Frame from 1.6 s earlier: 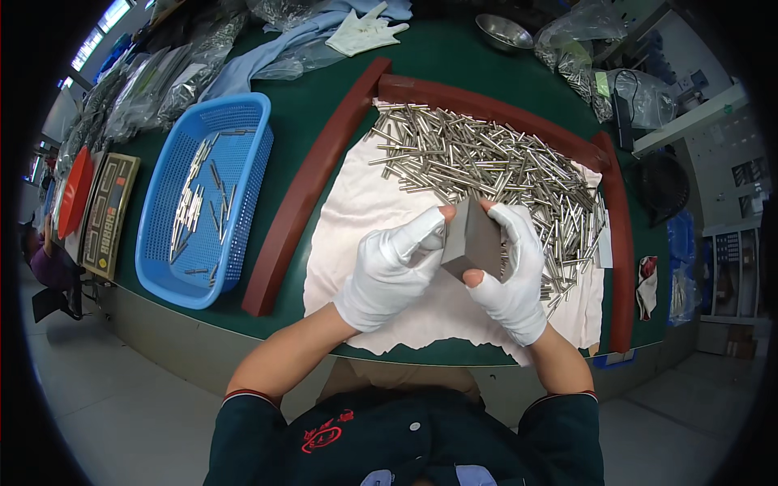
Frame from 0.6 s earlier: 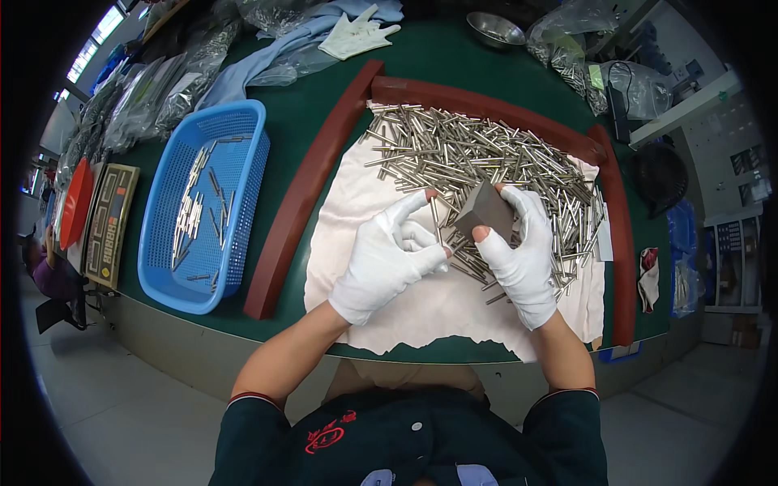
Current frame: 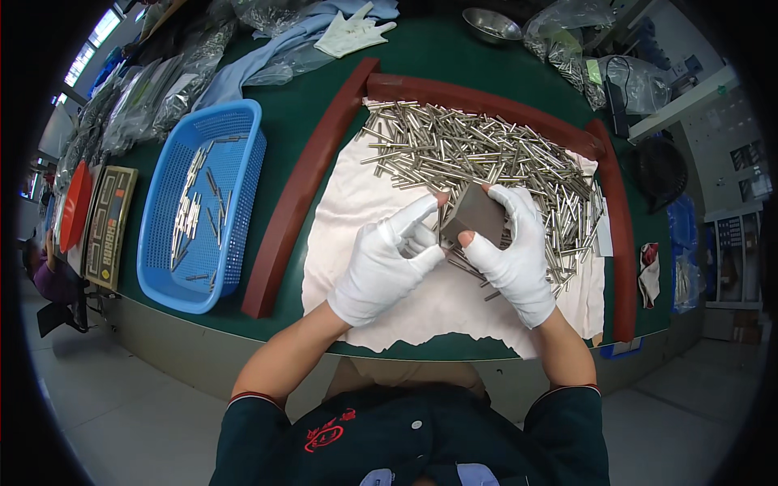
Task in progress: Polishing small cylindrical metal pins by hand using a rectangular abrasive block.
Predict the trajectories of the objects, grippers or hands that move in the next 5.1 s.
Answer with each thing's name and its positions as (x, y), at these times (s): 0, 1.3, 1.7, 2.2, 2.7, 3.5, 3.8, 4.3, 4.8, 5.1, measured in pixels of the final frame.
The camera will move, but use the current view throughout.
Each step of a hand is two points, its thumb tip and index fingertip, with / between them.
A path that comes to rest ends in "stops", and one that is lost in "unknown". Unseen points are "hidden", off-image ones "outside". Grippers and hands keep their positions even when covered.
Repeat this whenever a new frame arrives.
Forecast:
gray rectangular abrasive block: (474, 216) (468, 230) (480, 215) (465, 234) (470, 235) (469, 240) (463, 247) (468, 251) (476, 259) (504, 221)
small cylindrical metal pin: (439, 226) (439, 218) (436, 222) hidden hidden (438, 226) (435, 227) (435, 222) (428, 213) (431, 213)
left hand: (434, 252)/(438, 195) (438, 251)/(438, 189) (439, 252)/(432, 191) (423, 241)/(438, 199) (423, 238)/(445, 203) (423, 238)/(441, 197) (421, 239)/(436, 194) (422, 238)/(439, 194) (426, 236)/(420, 181) (430, 241)/(426, 187)
right hand: (454, 242)/(483, 193) (451, 255)/(478, 200) (449, 250)/(490, 193) (437, 277)/(481, 201) (438, 281)/(480, 204) (440, 285)/(477, 206) (437, 298)/(470, 212) (443, 295)/(474, 211) (465, 306)/(474, 211) (513, 252)/(505, 185)

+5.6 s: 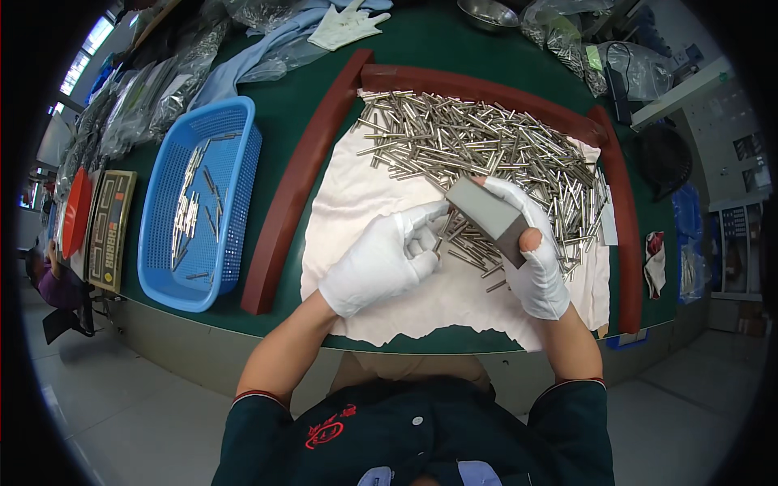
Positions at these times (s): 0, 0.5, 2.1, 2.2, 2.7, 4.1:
gray rectangular abrasive block: (493, 215) (483, 220) (467, 217) (461, 231) (473, 213) (472, 233)
small cylindrical metal pin: (442, 233) (430, 226) (431, 240) (426, 236) (433, 243) (436, 249)
left hand: (426, 256)/(449, 219) (418, 243)/(430, 224) (419, 223)/(417, 228) (416, 219)/(416, 225) (419, 218)/(418, 223) (429, 232)/(426, 235)

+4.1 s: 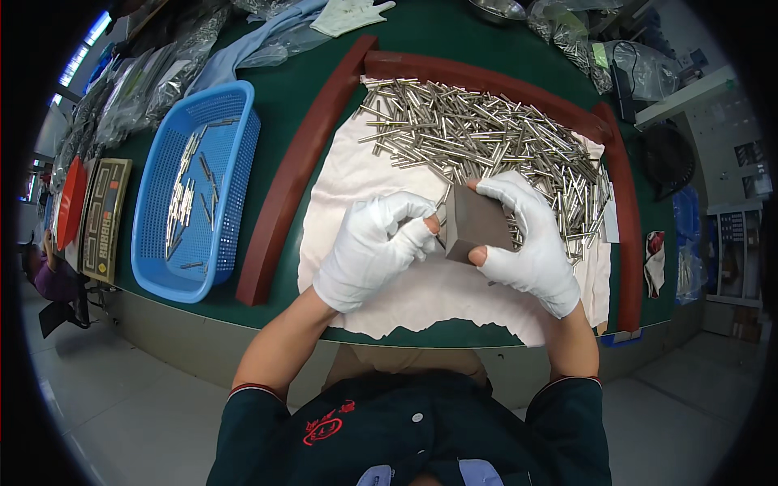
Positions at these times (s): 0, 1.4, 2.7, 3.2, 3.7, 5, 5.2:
gray rectangular abrasive block: (477, 225) (485, 225) (490, 212) (476, 231) (469, 220) (479, 232) (488, 229)
small cylindrical metal pin: (439, 241) (444, 247) (445, 245) (435, 232) (432, 226) (445, 234) (447, 232)
left hand: (432, 223)/(429, 225) (434, 220)/(435, 222) (432, 212)/(431, 217) (423, 203)/(428, 210) (424, 204)/(430, 212) (428, 239)/(435, 230) (430, 238)/(434, 230)
right hand: (461, 261)/(472, 197) (470, 256)/(482, 193) (475, 243)/(492, 183) (462, 272)/(475, 195) (459, 251)/(480, 186) (467, 278)/(481, 194) (472, 280)/(482, 192)

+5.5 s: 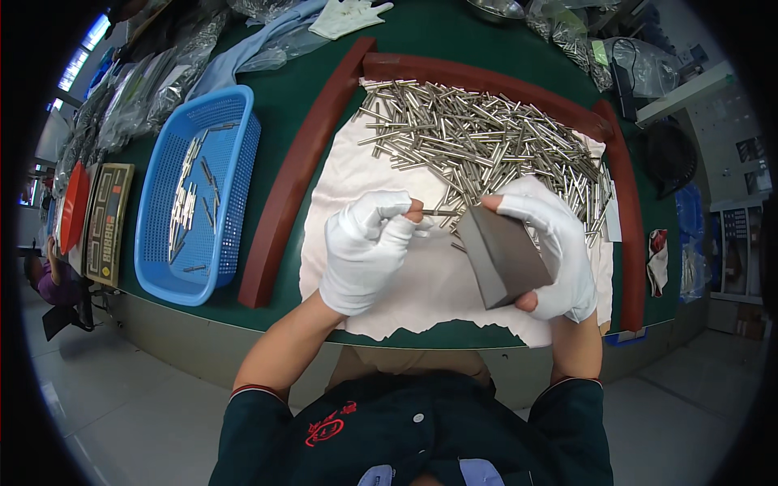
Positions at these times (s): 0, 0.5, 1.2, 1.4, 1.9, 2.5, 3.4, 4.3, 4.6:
gray rectangular abrasive block: (502, 255) (511, 203) (517, 190) (518, 190) (519, 190) (515, 186) (536, 186) (544, 177) (543, 176)
small cylindrical metal pin: (439, 213) (436, 215) (435, 188) (430, 181) (426, 182) (421, 186) (159, 213) hidden hidden
left hand: (418, 218)/(412, 207) (405, 189)/(414, 193) (408, 196)/(412, 187) (404, 198)/(404, 186) (394, 196)/(399, 188) (389, 187)/(395, 187) (159, 220)/(150, 209) (426, 183)/(436, 177) (420, 182)/(430, 175)
right hand: (491, 307)/(486, 201) (571, 192)/(501, 170) (571, 178)/(500, 161) (572, 177)/(504, 160) (572, 176)/(501, 162) (570, 174)/(507, 156) (581, 178)/(526, 156) (598, 173)/(550, 146) (594, 171)/(544, 144)

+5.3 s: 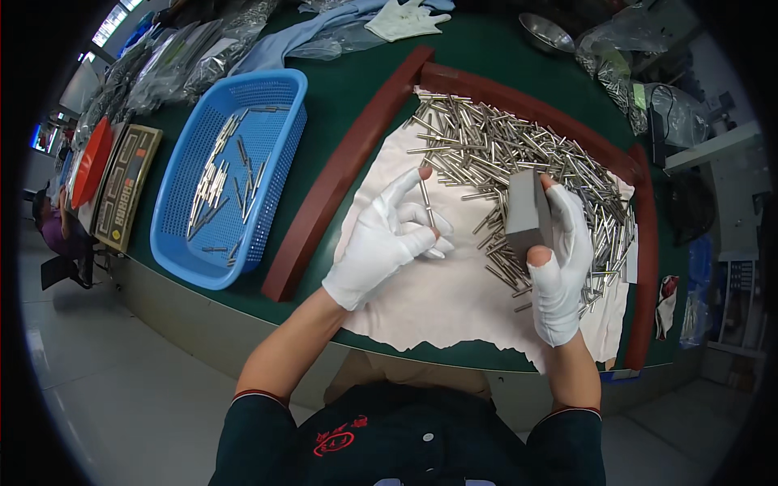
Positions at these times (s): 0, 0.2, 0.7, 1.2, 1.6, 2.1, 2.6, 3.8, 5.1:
gray rectangular abrasive block: (528, 216) (499, 232) (476, 248) (486, 245) (484, 242) (497, 222) (477, 246) (479, 237) (492, 222)
small cylindrical metal pin: (428, 205) (434, 213) (452, 228) (455, 229) (457, 231) (462, 240) hidden hidden (447, 222)
left hand: (431, 233)/(421, 176) (437, 242)/(427, 180) (436, 255)/(450, 190) (441, 254)/(469, 207) (444, 255)/(458, 195) (454, 267)/(463, 204) (440, 247)/(458, 197) (436, 250)/(450, 203) (452, 255)/(436, 190)
right hand: (522, 250)/(542, 182) (471, 271)/(518, 198) (447, 288)/(493, 203) (460, 273)/(500, 203) (464, 277)/(496, 211) (479, 250)/(505, 201) (452, 277)/(493, 211) (452, 270)/(497, 205) (471, 246)/(506, 198)

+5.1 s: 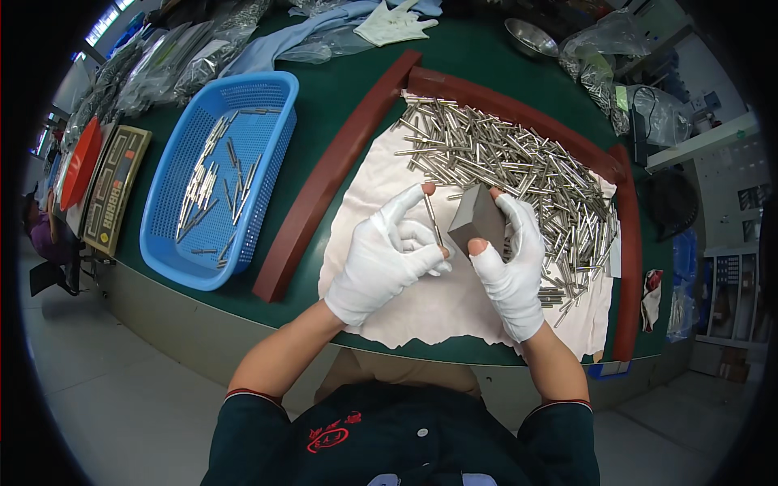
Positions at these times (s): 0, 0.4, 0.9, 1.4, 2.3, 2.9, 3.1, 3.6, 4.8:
gray rectangular abrasive block: (478, 221) (463, 229) (469, 228) (471, 219) (472, 230) (469, 250) stops
left hand: (440, 253)/(423, 191) (427, 252)/(430, 191) (427, 249)/(434, 194) (434, 254)/(429, 194) (433, 258)/(441, 196) (426, 246)/(452, 204) (424, 245)/(453, 208) (423, 248)/(459, 217) (422, 247)/(451, 204)
right hand: (458, 244)/(491, 198) (443, 254)/(477, 204) (448, 252)/(483, 204) (452, 238)/(486, 197) (453, 253)/(484, 203) (446, 282)/(479, 212) (448, 282)/(487, 207) (449, 286)/(480, 212) (447, 288)/(482, 217)

